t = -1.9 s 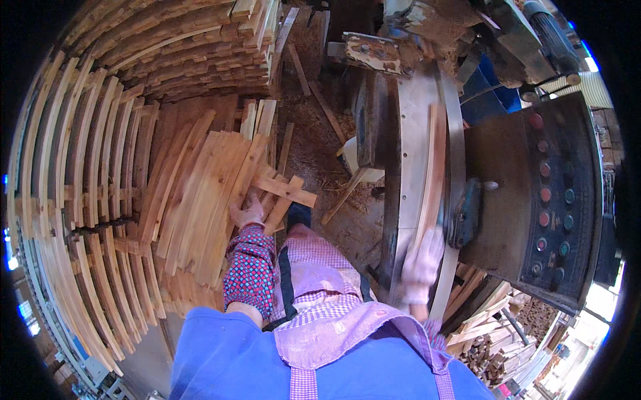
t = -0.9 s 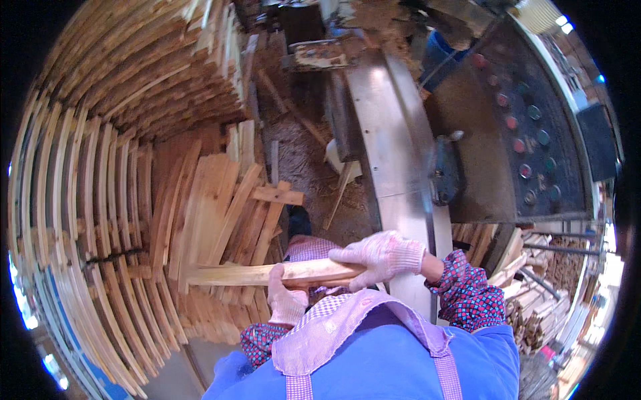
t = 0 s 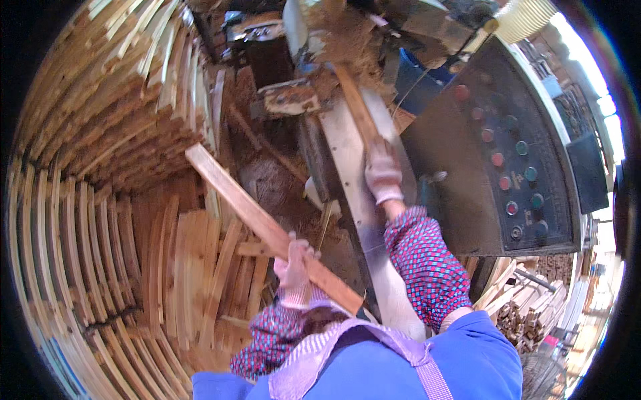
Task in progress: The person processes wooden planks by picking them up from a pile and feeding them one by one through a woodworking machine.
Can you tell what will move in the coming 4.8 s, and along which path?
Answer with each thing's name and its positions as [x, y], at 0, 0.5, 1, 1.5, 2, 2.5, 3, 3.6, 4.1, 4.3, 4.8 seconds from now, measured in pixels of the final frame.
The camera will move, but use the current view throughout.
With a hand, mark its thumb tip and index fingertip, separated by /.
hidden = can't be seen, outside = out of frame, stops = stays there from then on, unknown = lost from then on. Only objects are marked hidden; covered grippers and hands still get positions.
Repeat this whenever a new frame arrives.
wooden plank: [361, 115] [336, 84] hidden hidden hidden hidden hidden hidden hidden hidden hidden
wooden plank: [270, 232] [338, 214] [348, 119] [331, 104] hidden hidden hidden hidden hidden hidden hidden
wooden plank: [218, 280] [218, 280] [216, 281] [249, 308] [307, 225] [357, 118] [329, 91] hidden hidden hidden hidden
wooden plank: hidden [202, 279] [202, 279] [278, 301] [260, 240] [293, 210] [317, 196] [348, 112] [345, 98] [345, 98] hidden
wooden plank: hidden hidden hidden [196, 278] [196, 278] [196, 278] [196, 278] [210, 271] [232, 271] [340, 231] [351, 94]
wooden plank: hidden hidden hidden [183, 280] [183, 280] [183, 280] [183, 280] [202, 280] [235, 266] [290, 250] [272, 220]
left hand: [292, 242]/[290, 234] [277, 249]/[276, 236] [210, 273]/[215, 270] [253, 308]/[256, 297] [308, 272]/[305, 257] [322, 229]/[315, 222] [306, 217]/[302, 205] [205, 282]/[208, 274] [261, 278]/[262, 259] [289, 244]/[293, 236] [286, 229]/[283, 223]
right hand: [368, 157]/[371, 143] [378, 300]/[388, 272] [375, 165]/[377, 148] [283, 271]/[264, 247] [344, 305]/[357, 263] [368, 164]/[372, 149] [363, 278]/[373, 244] [366, 135]/[366, 121] [318, 317]/[303, 283] [362, 306]/[372, 279] [357, 117]/[360, 103]

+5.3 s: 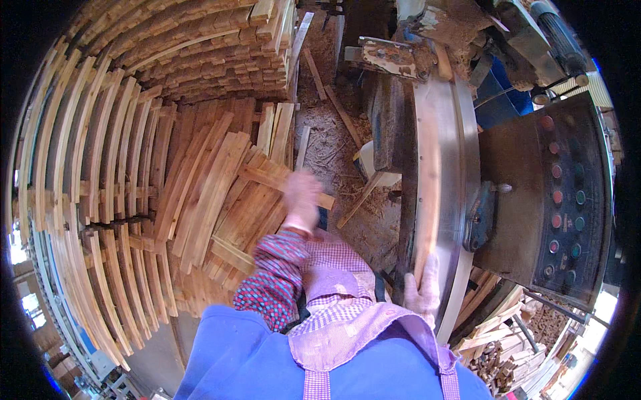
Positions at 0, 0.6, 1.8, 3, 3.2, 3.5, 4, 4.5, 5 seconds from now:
wooden plank: [429, 180] [445, 83] hidden hidden hidden hidden hidden hidden hidden
wooden plank: [216, 200] [252, 200] [448, 88] hidden hidden hidden hidden hidden hidden
wooden plank: [204, 197] [243, 211] [327, 155] [449, 76] hidden hidden hidden hidden hidden
wooden plank: hidden [209, 198] [209, 198] [271, 221] [319, 163] [410, 213] hidden hidden hidden
left hand: [307, 171]/[309, 164] [237, 214]/[245, 206] [342, 179]/[345, 171] [278, 219]/[280, 205] [350, 199]/[362, 186] [453, 229]/[451, 218] [439, 179]/[435, 172] [438, 177]/[438, 158] [248, 152]/[237, 141]
right hand: [408, 277]/[430, 255] [442, 99]/[446, 86] [421, 140]/[426, 118] [340, 214]/[330, 186] [360, 264]/[366, 232] [399, 258]/[415, 244] [409, 196]/[419, 182] [400, 237]/[411, 225] [428, 169]/[433, 161]

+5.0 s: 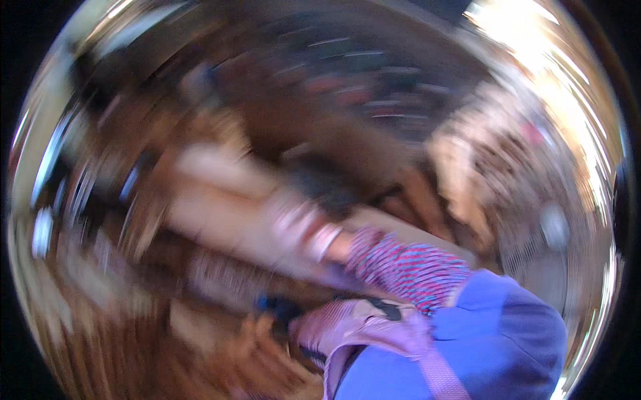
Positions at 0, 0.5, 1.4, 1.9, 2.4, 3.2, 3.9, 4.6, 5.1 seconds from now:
wooden plank: [245, 187] [213, 176] hidden hidden hidden hidden hidden hidden hidden
wooden plank: hidden [237, 394] [293, 236] [209, 174] hidden hidden hidden hidden hidden
wooden plank: hidden [218, 388] [219, 387] [229, 383] [314, 282] [187, 213] hidden hidden hidden
wooden plank: hidden hidden outside outside outside outside [289, 348] [215, 174] hidden
wooden plank: hidden hidden hidden hidden outside outside [298, 382] [246, 333] [323, 259]
wooden plank: hidden hidden hidden hidden outside outside [298, 384] [245, 337] [283, 325]
left hand: [205, 331]/[192, 333] [224, 387]/[229, 384] [234, 389]/[222, 392] [242, 382]/[248, 384] [238, 383]/[209, 391] outside [313, 353]/[296, 344] [289, 324]/[265, 305] [304, 310]/[297, 301]
right hand: [277, 201]/[271, 193] [220, 192]/[209, 178] [374, 285]/[365, 266] [230, 209]/[220, 191] [388, 303]/[384, 278] [235, 281]/[218, 270] [380, 346]/[367, 321] [260, 219]/[252, 200] [384, 282]/[379, 262]

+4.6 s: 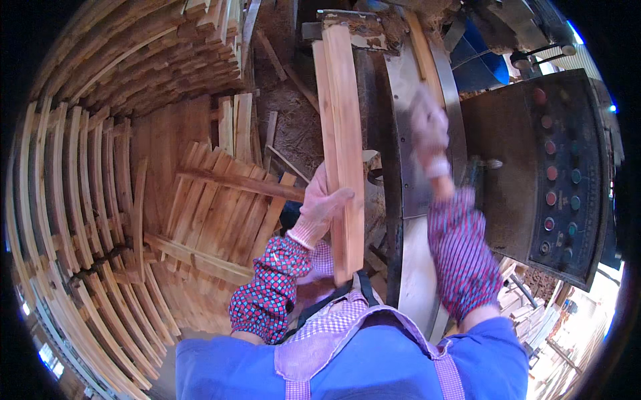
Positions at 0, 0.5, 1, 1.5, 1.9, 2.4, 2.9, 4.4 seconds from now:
wooden plank: [346, 150] [432, 177] [415, 61] hidden hidden hidden hidden hidden
wooden plank: [329, 155] [355, 185] [282, 147] [386, 209] [429, 131] [437, 105] hidden hidden
wooden plank: [139, 218] [139, 218] [139, 218] [139, 218] [136, 208] [132, 214] [178, 235] [186, 229]
wooden plank: [334, 177] [334, 177] [334, 177] [334, 177] [334, 177] [334, 177] [337, 172] [327, 151]
wooden plank: [288, 164] [288, 164] [288, 164] [288, 164] [288, 164] [288, 164] [288, 164] [301, 137]
left hand: [351, 192]/[343, 160] [366, 197]/[361, 187] [305, 150]/[300, 150] [286, 216]/[276, 188] [149, 228]/[140, 225] [139, 220]/[130, 219] [184, 220]/[173, 219] [187, 221]/[180, 219]
right hand: [414, 110]/[419, 96] [420, 246]/[437, 228] [409, 101]/[416, 81] [401, 282]/[403, 259] [434, 203]/[438, 186] [377, 99]/[380, 86] [333, 180]/[343, 178] [320, 169]/[330, 155]

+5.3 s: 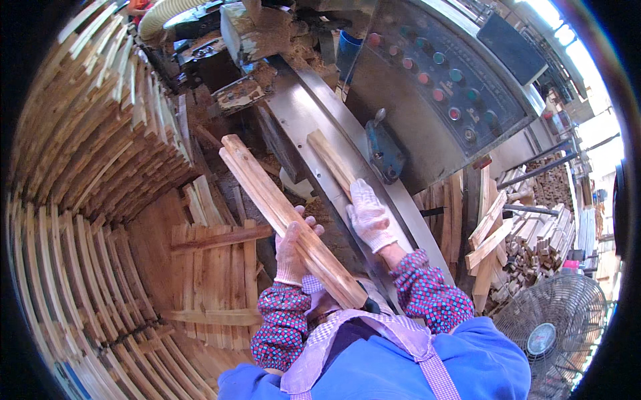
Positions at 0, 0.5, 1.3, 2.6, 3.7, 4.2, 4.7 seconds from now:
wooden plank: [285, 228] [228, 142] [268, 170] [260, 94] hidden hidden hidden
wooden plank: [338, 172] [297, 76] hidden hidden hidden hidden hidden
wooden plank: [292, 215] [262, 174] [333, 142] hidden hidden hidden hidden
wooden plank: [225, 239] [225, 239] [225, 239] [214, 253] [272, 100] [251, 83] hidden
wooden plank: [212, 313] [212, 313] [212, 313] [212, 313] [194, 314] [201, 203] [295, 117]
wooden plank: [212, 320] [212, 320] [212, 320] [212, 320] [191, 319] [199, 212] [246, 204]
left hand: [293, 224]/[295, 210] [273, 187]/[269, 179] [286, 192]/[277, 184] [225, 246]/[225, 253] [195, 318]/[203, 314] [257, 242]/[252, 223] [307, 238]/[298, 218]
right hand: [349, 204]/[354, 181] [301, 82]/[303, 72] [357, 203]/[358, 180] [303, 112]/[299, 97] [302, 123]/[302, 110] [285, 269]/[269, 233] [320, 156]/[316, 140]

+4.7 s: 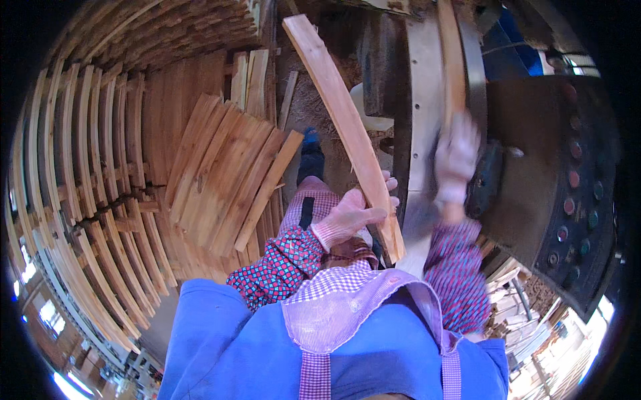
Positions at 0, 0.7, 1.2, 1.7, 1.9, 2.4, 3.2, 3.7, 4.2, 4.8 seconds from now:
wooden plank: [348, 135] [437, 161] [452, 47] [442, 10] hidden hidden hidden hidden hidden hidden
wooden plank: [267, 190] [267, 190] [283, 195] [315, 135] [450, 152] [448, 21] hidden hidden hidden hidden
wooden plank: [249, 188] [249, 188] [249, 188] [249, 188] [249, 188] [251, 197] [450, 129] [442, 23] hidden hidden
wooden plank: hidden [232, 184] [232, 184] [232, 184] [232, 184] [232, 184] [238, 185] [253, 219] [373, 129] [463, 37]
wooden plank: hidden hidden hidden hidden hidden [226, 181] [226, 181] [253, 227] [325, 119] [343, 74]
left hand: [388, 214]/[385, 176] [305, 188]/[305, 187] [278, 211]/[277, 207] [269, 184]/[279, 177] [273, 157]/[289, 158] [272, 168]/[278, 164] [247, 156]/[257, 152] [256, 211]/[265, 203] [337, 195]/[347, 179] [369, 156]/[367, 141]
right hand: [447, 130]/[456, 114] [410, 244]/[441, 226] [452, 64]/[458, 48] [385, 237]/[397, 195] [422, 229]/[447, 211] [438, 46]/[447, 31] [428, 209]/[451, 195] [384, 89]/[387, 61] [367, 257]/[398, 217] [456, 68]/[462, 55]

